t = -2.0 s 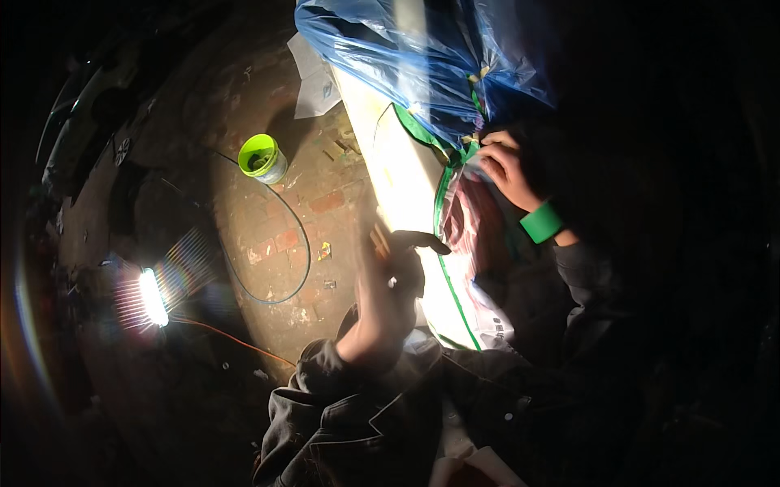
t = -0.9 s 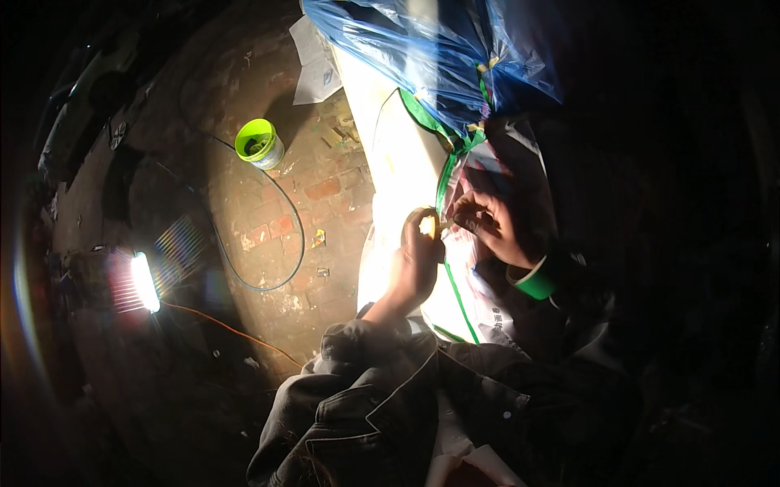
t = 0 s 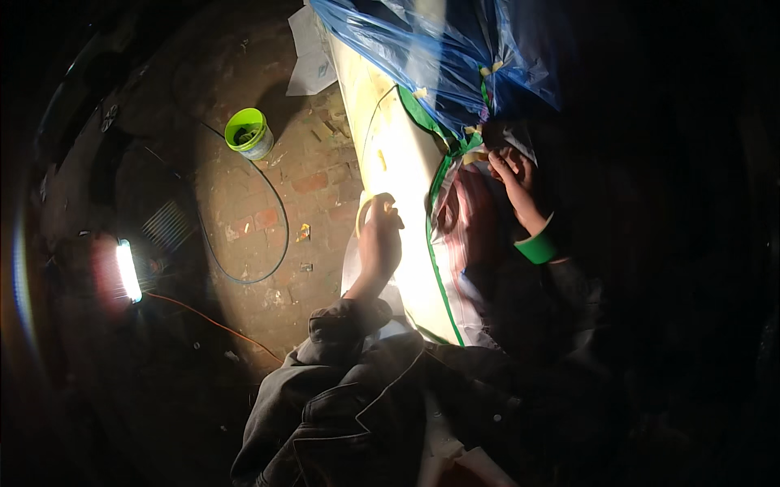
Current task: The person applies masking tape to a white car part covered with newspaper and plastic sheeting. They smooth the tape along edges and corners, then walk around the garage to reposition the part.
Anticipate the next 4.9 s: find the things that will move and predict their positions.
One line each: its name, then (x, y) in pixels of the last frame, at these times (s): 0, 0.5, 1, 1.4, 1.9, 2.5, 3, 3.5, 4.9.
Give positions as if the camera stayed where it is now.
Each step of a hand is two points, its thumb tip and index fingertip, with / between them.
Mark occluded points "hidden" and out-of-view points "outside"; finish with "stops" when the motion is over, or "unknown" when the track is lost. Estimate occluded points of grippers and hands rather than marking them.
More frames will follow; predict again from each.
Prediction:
beige masking tape roll: (372, 214) (404, 174) (415, 168) (415, 169) (416, 168) (418, 168) (407, 178) (359, 205) (332, 223)
left hand: (389, 212)/(387, 198) (454, 185)/(451, 153) (463, 187)/(455, 156) (466, 187)/(456, 157) (463, 185)/(456, 156) (464, 183)/(455, 155) (460, 184)/(449, 159) (416, 211)/(407, 181) (389, 224)/(378, 193)
right hand: (491, 154)/(489, 152) (482, 153)/(476, 150) (488, 155)/(486, 140) (474, 171)/(476, 156) (491, 167)/(485, 155) (491, 157)/(486, 145) (452, 158)/(441, 141) (473, 163)/(474, 145) (489, 160)/(508, 135)

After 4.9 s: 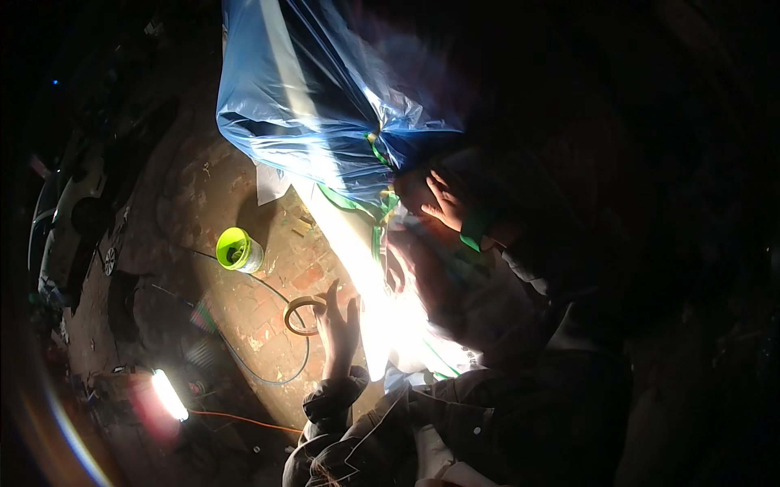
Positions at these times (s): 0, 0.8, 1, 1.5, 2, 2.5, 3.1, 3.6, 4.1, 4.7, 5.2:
beige masking tape roll: (306, 317) (304, 328) (309, 330) (353, 306) (405, 305) (396, 289) (387, 298) (384, 298) (381, 297) (386, 298) (368, 312)
left hand: (353, 301)/(334, 279) (349, 313)/(331, 293) (355, 316)/(336, 296) (373, 326)/(339, 286) (421, 324)/(395, 276) (404, 303)/(401, 281) (376, 288)/(374, 283) (373, 287)/(372, 286) (377, 292)/(373, 286) (389, 301)/(384, 287) (367, 309)/(362, 299)
right hand: (424, 206)/(429, 175) (429, 187)/(434, 162) (423, 197)/(426, 173) (431, 216)/(427, 195) (430, 316)/(420, 295) (432, 290)/(429, 275) (556, 192)/(562, 187) (563, 206)/(569, 201) (573, 206)/(578, 201) (453, 190)/(447, 164) (429, 189)/(431, 169)

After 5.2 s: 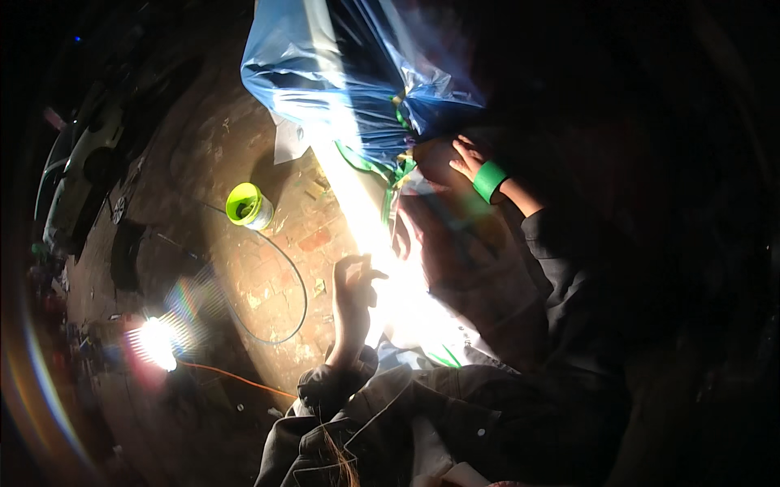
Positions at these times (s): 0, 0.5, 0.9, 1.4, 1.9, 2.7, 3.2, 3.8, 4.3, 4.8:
beige masking tape roll: (369, 275) (507, 328) (494, 478) (434, 434) (473, 421) (512, 360) (526, 350) (525, 349) (540, 342) (503, 391)
left hand: (368, 272)/(365, 261) (480, 390)/(493, 327) outside/(508, 475) (436, 453)/(459, 431) (474, 432)/(478, 421) (506, 355)/(503, 350) (521, 345)/(515, 339) (521, 344)/(515, 337) (546, 357)/(537, 326) (521, 396)/(508, 369)
right hand: (449, 163)/(453, 143) (460, 184)/(455, 163) (515, 319)/(509, 295) (458, 452)/(462, 445) (497, 444)/(501, 440) (598, 241)/(602, 241) (584, 239)/(591, 235) (585, 240)/(592, 228) (599, 254)/(605, 249) (525, 379)/(530, 375)

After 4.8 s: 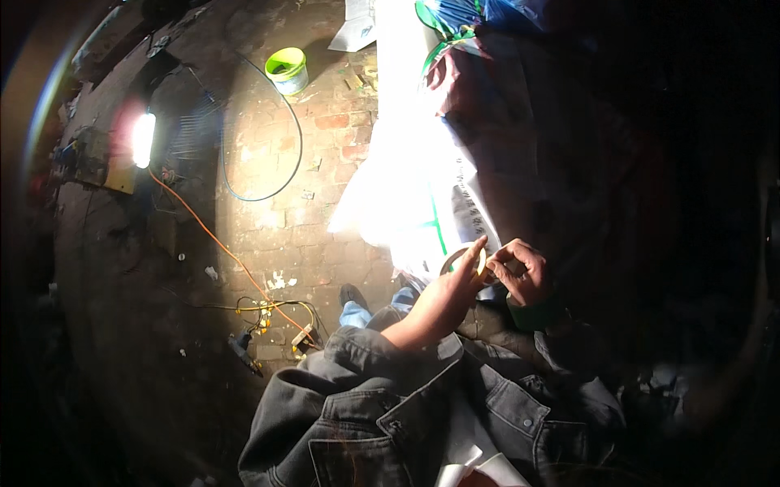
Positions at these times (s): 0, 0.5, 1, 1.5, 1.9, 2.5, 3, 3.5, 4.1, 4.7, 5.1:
beige masking tape roll: (464, 267) (388, 284) (374, 294) (374, 291) (375, 263) (386, 217) (407, 218) (409, 209) (419, 214) (392, 275) (411, 337)
left hand: (483, 286)/(482, 236) (392, 291)/(391, 281) (374, 296)/(375, 294) (378, 286)/(381, 277) (376, 259)/(378, 252) (414, 236)/(410, 189) (433, 237)/(430, 190) (435, 222)/(431, 185) (441, 219)/(434, 183) (390, 286)/(388, 253) (406, 355)/(409, 316)
right hand: (496, 260)/(501, 261) (417, 283)/(423, 283) (391, 280)/(395, 275) (388, 272)/(394, 265) (404, 234)/(407, 230) (434, 192)/(435, 191) (445, 193)/(450, 190) (456, 205)/(439, 171) (471, 208)/(455, 172) (459, 198)/(448, 171) (410, 348)/(418, 338)

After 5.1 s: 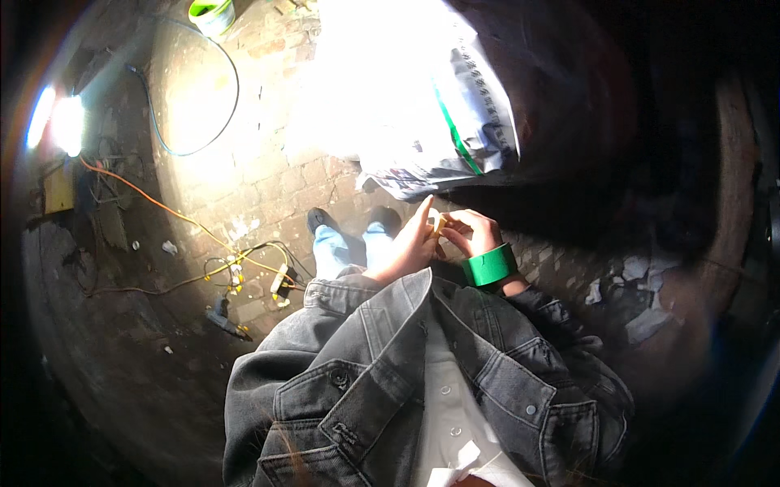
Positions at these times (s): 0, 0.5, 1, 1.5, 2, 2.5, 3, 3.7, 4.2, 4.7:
beige masking tape roll: (434, 223) (478, 264) (474, 262) (459, 252) (429, 266) (422, 264) (411, 266) (462, 240) (470, 242) (453, 240)
left hand: (431, 244)/(427, 200) (481, 272)/(483, 243) (481, 265)/(480, 259) (461, 254)/(459, 252) (426, 246)/(427, 244) (421, 247)/(420, 243) (409, 251)/(408, 246) (470, 251)/(456, 218) (465, 260)/(474, 228) (453, 239)/(453, 237)
right hand: (441, 231)/(446, 219) (491, 258)/(489, 256) (504, 258)/(502, 256) (504, 271)/(504, 267) (543, 201)/(541, 199) (533, 177)/(540, 172) (534, 175)/(537, 171) (547, 176)/(548, 169) (476, 241)/(474, 230) (496, 248)/(496, 245)

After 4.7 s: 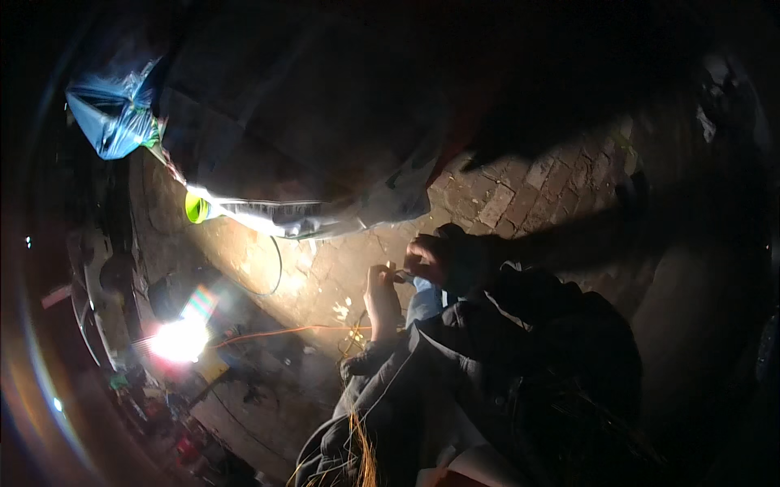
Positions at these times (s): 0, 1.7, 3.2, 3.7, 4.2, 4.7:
beige masking tape roll: (389, 274) (393, 304) (395, 313) (385, 332) (391, 330) (396, 330)
left hand: (387, 274)/(389, 271) (396, 308)/(389, 286) (385, 305)/(385, 303) (375, 323)/(374, 320) (382, 323)/(382, 321) (385, 321)/(385, 321)
right hand: (410, 268)/(413, 260) (442, 175)/(442, 170) (434, 259)/(437, 253) (424, 165)/(423, 157) (430, 158)/(427, 152) (420, 168)/(420, 160)

